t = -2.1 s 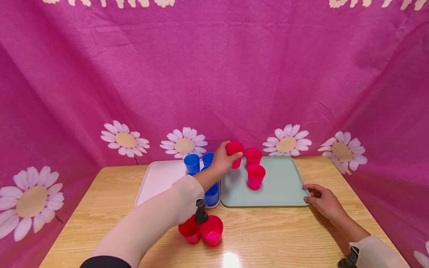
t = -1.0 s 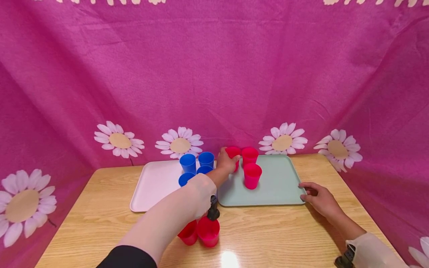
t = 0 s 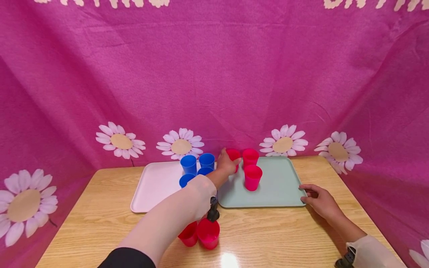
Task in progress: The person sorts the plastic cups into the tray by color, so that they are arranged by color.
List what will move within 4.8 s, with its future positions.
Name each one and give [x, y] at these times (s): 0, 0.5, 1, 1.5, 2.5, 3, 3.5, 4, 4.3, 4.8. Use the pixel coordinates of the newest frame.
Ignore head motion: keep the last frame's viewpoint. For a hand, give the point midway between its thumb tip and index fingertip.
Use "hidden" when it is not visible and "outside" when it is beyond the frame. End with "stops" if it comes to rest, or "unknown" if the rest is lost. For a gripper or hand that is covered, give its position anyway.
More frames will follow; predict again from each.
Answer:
red plastic cup: [188, 234] [188, 234] [188, 234] [188, 234] [188, 234] [187, 230] [185, 228] [185, 208] [193, 193] [217, 178]
left hand: [234, 152] [233, 148] [229, 154] [217, 167] [192, 215] [193, 222] [192, 218] [191, 200] [199, 186] [222, 171]

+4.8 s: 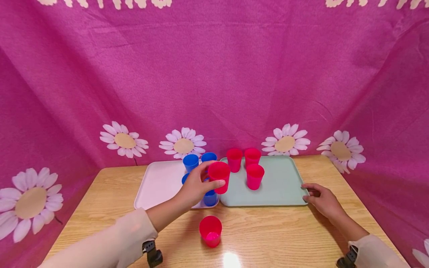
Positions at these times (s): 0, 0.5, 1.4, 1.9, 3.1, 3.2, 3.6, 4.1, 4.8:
red plastic cup: [219, 176] [232, 171] [236, 173] stops
left hand: [224, 169] [236, 164] [239, 166] [238, 166] [240, 162] [241, 162] [243, 170] [236, 187] [217, 209]

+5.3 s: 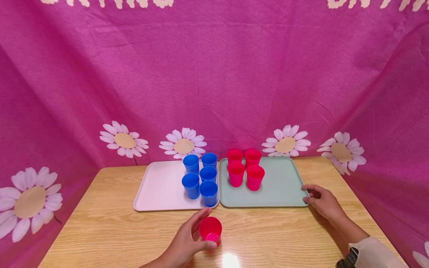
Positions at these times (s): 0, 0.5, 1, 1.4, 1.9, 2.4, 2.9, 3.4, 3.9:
red plastic cup: [210, 232] [211, 232] [218, 225] [230, 212] [240, 196] [239, 190] [241, 190] stops
left hand: [216, 219] [216, 222] [224, 215] [235, 201] [242, 186] [242, 180] [243, 180] [245, 180] [244, 183]

